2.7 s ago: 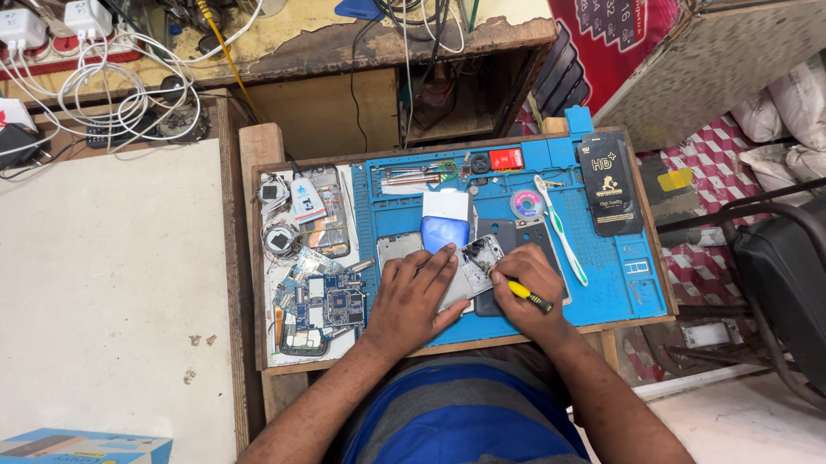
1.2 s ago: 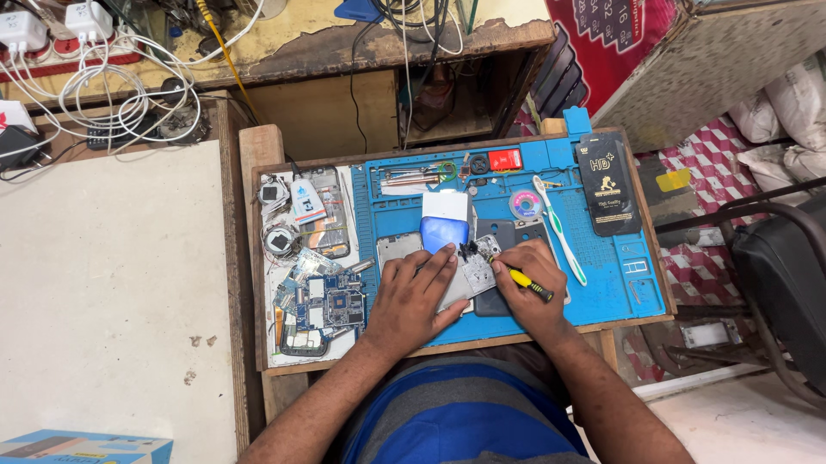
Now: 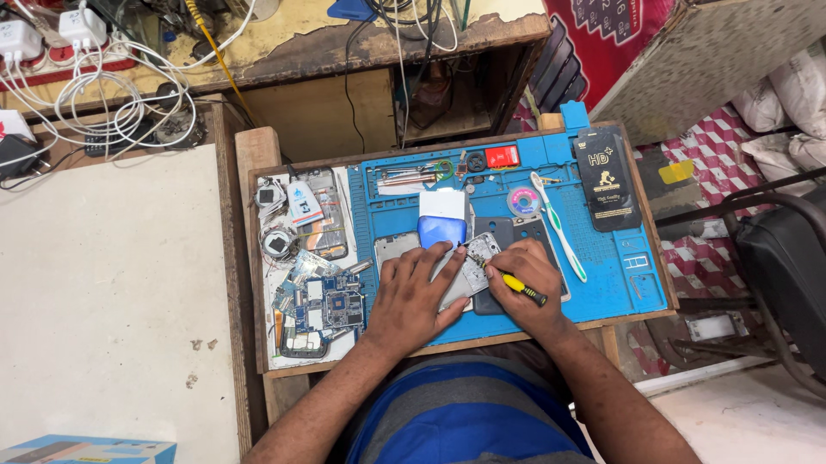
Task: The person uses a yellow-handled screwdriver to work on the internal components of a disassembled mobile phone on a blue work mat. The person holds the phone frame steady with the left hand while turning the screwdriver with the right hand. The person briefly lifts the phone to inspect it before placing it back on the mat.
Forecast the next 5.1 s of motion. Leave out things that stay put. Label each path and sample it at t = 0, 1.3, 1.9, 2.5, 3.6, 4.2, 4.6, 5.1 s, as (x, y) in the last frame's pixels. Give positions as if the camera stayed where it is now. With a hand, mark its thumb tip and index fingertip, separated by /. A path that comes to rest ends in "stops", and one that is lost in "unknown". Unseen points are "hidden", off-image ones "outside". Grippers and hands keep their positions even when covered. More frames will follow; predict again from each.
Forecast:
left hand: (465, 301)/(462, 251) (463, 302)/(459, 256) (463, 302)/(458, 257) (462, 302)/(455, 262) (463, 302)/(450, 265) stops

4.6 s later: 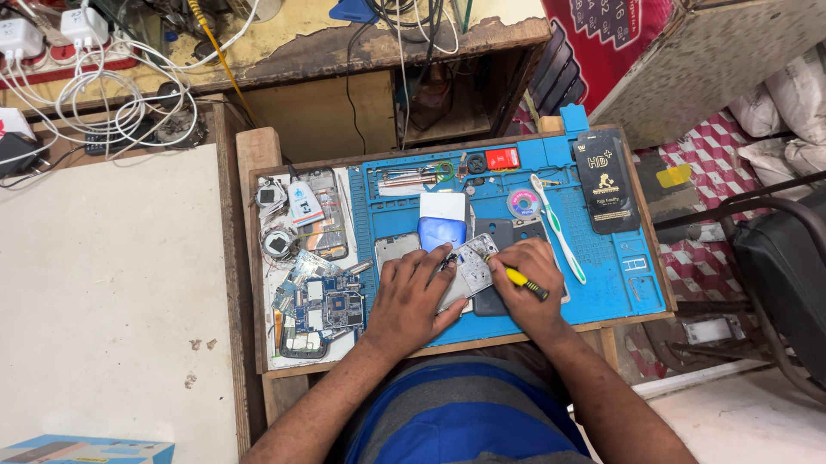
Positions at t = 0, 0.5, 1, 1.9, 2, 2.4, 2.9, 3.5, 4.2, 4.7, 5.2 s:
yellow-handled screwdriver: (516, 277) (519, 278) (523, 279) (503, 289) (515, 280) (519, 278) (517, 281) (515, 285) (529, 282) (518, 285) (517, 285)
right hand: (492, 261)/(496, 260) (493, 262)/(497, 261) (497, 260)/(502, 263) (479, 276)/(483, 273) (491, 262)/(495, 261) (495, 258)/(500, 256) (497, 260)/(501, 258) (492, 265)/(498, 265) (504, 259)/(507, 264) (494, 265)/(500, 266) (494, 267)/(498, 268)

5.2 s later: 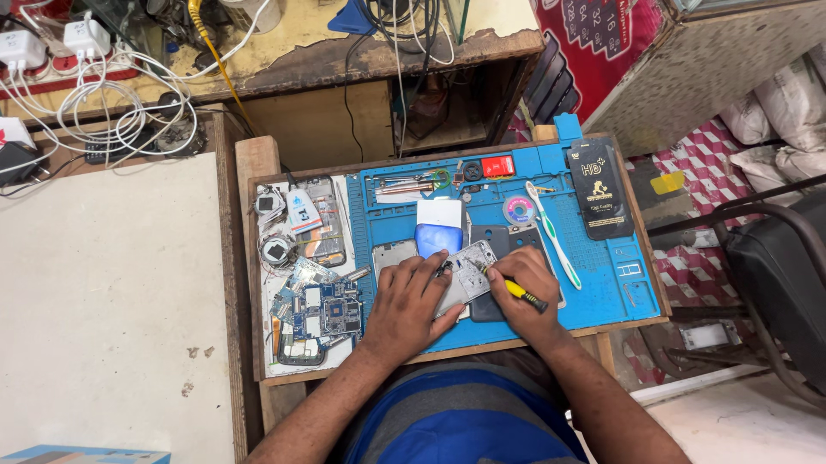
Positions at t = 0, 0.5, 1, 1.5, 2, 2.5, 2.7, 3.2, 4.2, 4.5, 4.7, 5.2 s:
yellow-handled screwdriver: (514, 289) (517, 285) (516, 284) (518, 285) (516, 281) (519, 282) (520, 282) (520, 283) (527, 279) stops

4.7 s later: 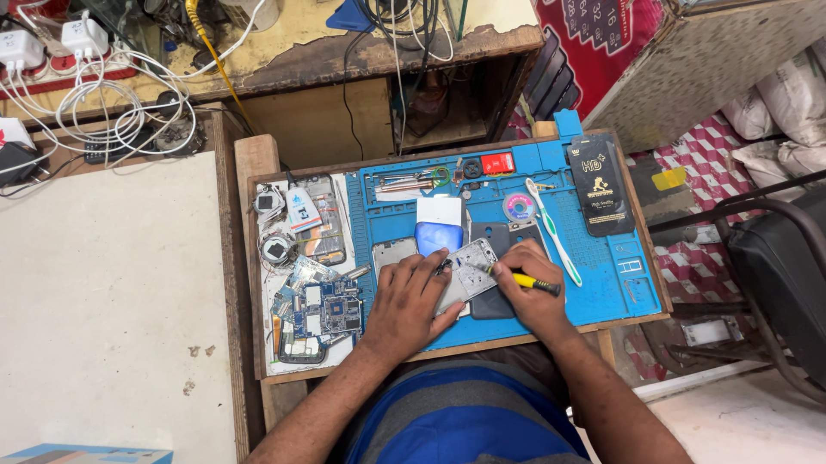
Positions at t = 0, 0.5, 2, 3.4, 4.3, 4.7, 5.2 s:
right hand: (494, 267)/(500, 270) (500, 259)/(504, 262) (499, 268)/(504, 273) (498, 265)/(502, 270) (505, 258)/(507, 263) (513, 257)/(514, 262) (497, 272)/(500, 274)

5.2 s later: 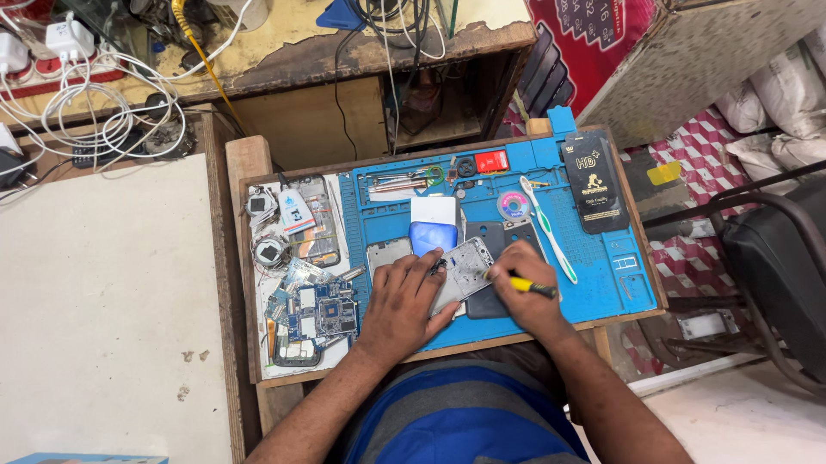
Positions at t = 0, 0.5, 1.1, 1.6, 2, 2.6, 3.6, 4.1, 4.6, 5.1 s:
yellow-handled screwdriver: (520, 284) (512, 294) (508, 295) (509, 290) (511, 290) (509, 292) (516, 291) (525, 295) (526, 286) (522, 288)

